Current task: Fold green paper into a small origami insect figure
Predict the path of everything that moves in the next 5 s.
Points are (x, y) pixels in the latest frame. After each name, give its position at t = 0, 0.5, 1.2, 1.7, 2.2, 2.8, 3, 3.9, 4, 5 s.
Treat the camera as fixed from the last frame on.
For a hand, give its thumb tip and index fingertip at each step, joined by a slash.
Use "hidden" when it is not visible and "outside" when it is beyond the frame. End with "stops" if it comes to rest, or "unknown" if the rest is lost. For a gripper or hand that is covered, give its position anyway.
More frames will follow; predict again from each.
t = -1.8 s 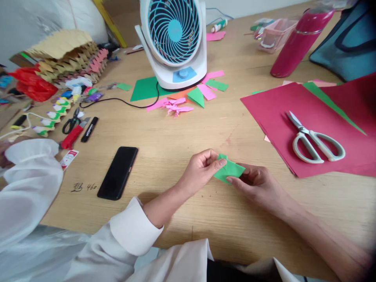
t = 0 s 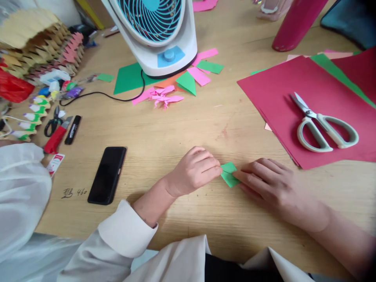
left hand: (220, 170)/(220, 173) (223, 183)/(222, 182) (225, 186)/(230, 185) (226, 185)/(225, 185) (226, 181)/(224, 183) (222, 177)/(224, 178) (221, 176)/(224, 179) (218, 191)/(229, 183) (218, 192)/(230, 183) (218, 203)/(224, 182)
right hand: (244, 182)/(239, 179) (240, 184)/(235, 186) (244, 187)/(235, 182) (241, 186)/(236, 185) (238, 184)/(236, 184) (241, 180)/(235, 181) (242, 180)/(234, 182) (252, 192)/(232, 187) (253, 194)/(233, 188) (257, 197)/(243, 197)

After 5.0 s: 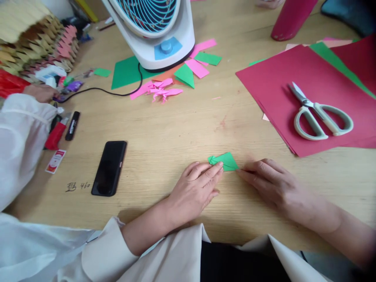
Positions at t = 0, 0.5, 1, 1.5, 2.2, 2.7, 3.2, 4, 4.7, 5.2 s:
left hand: (218, 191)/(223, 172) (222, 202)/(224, 172) (222, 201)/(223, 172) (215, 191)/(221, 170) (226, 178)/(222, 167) (218, 172)/(220, 171) (218, 169)/(220, 170) (205, 182)/(219, 173) (216, 197)/(221, 170) (215, 200)/(221, 171)
right hand: (254, 184)/(241, 185) (249, 184)/(230, 175) (249, 185)/(240, 186) (247, 172)/(233, 163) (235, 169)/(227, 168) (231, 172)/(226, 172) (232, 167)/(226, 166) (231, 166)/(220, 165) (242, 180)/(224, 173) (244, 182)/(227, 177)

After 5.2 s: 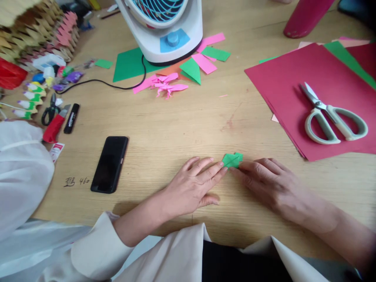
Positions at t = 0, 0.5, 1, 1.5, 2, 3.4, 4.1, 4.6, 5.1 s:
small folded green origami paper: (232, 161) (232, 160) (232, 159) (232, 158) (230, 159) (230, 161) (241, 168) (251, 171) (244, 150)
left hand: (219, 201)/(226, 171) (219, 202)/(227, 171) (228, 204)/(229, 169) (227, 204)/(229, 170) (220, 201)/(226, 168) (225, 168)/(223, 162) (226, 167)/(227, 166) (247, 182)/(241, 179) (242, 166)/(223, 172)
right hand: (250, 184)/(232, 179) (250, 183)/(236, 179) (250, 183)/(237, 177) (238, 181)/(230, 162) (239, 180)/(230, 163) (237, 183)/(232, 162) (256, 178)/(245, 162) (261, 175)/(254, 161) (238, 159)/(248, 164)

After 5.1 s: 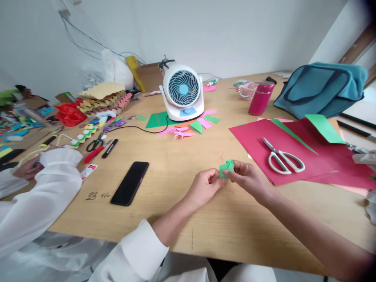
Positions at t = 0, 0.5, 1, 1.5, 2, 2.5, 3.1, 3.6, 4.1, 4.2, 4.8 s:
small folded green origami paper: (226, 168) (216, 161) (220, 159) (221, 160) (220, 160) (214, 159) (209, 162) (209, 163) (210, 164) (213, 167) (216, 165)
left hand: (227, 179)/(216, 185) (216, 171)/(211, 179) (220, 168)/(213, 176) (219, 170)/(209, 176) (219, 170)/(210, 175) (213, 163)/(206, 170) (215, 163)/(209, 167) (213, 161)/(207, 168) (214, 163)/(212, 168) (216, 166)/(215, 171) (212, 161)/(222, 168)
right hand: (222, 171)/(229, 177) (212, 160)/(217, 167) (218, 157)/(223, 165) (219, 158)/(222, 165) (216, 159)/(221, 166) (212, 166)/(217, 170) (210, 175)/(217, 180) (210, 176)/(213, 181) (219, 161)/(219, 168) (219, 161)/(215, 160) (220, 161)/(221, 164)

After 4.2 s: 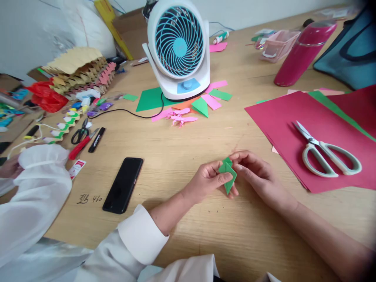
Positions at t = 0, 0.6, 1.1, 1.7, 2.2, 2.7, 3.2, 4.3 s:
small folded green origami paper: (228, 174) (231, 170) (228, 167) (229, 169) (227, 170) (222, 172) (221, 171) (223, 168)
left hand: (234, 176)/(230, 178) (226, 165)/(239, 171) (231, 169)/(231, 164) (227, 169)/(221, 165) (226, 171)/(228, 168) (224, 173)/(229, 171) (221, 175)/(228, 171) (226, 170)/(225, 165)
right hand: (236, 166)/(231, 162) (240, 167)/(239, 169) (234, 167)/(235, 167) (234, 170)/(233, 164) (234, 171)/(234, 168) (232, 172)/(233, 171) (232, 174)/(231, 172) (231, 171)/(230, 164)

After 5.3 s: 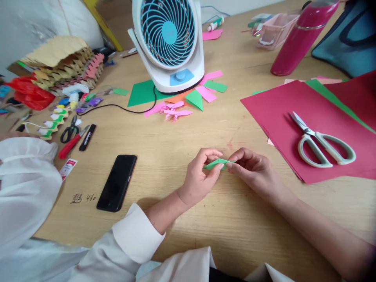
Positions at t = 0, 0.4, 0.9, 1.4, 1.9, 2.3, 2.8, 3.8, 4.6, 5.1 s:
small folded green origami paper: (218, 163) (218, 163) (219, 163) (220, 163) (224, 165) (233, 185) (233, 194) (233, 186) (238, 188) (239, 189)
left hand: (221, 165)/(220, 157) (220, 164)/(220, 156) (222, 164)/(219, 156) (225, 166)/(220, 159) (220, 161)/(218, 155) (228, 188)/(231, 187) (232, 200)/(233, 200) (230, 199)/(232, 198) (232, 189)/(234, 191) (234, 186)/(234, 189)
right hand: (226, 165)/(231, 166) (230, 158)/(230, 165) (228, 159)/(229, 170) (227, 161)/(227, 162) (230, 160)/(231, 161) (236, 182)/(235, 181) (239, 188)/(235, 191) (248, 195)/(240, 193) (246, 194)/(241, 193) (247, 192)/(244, 192)

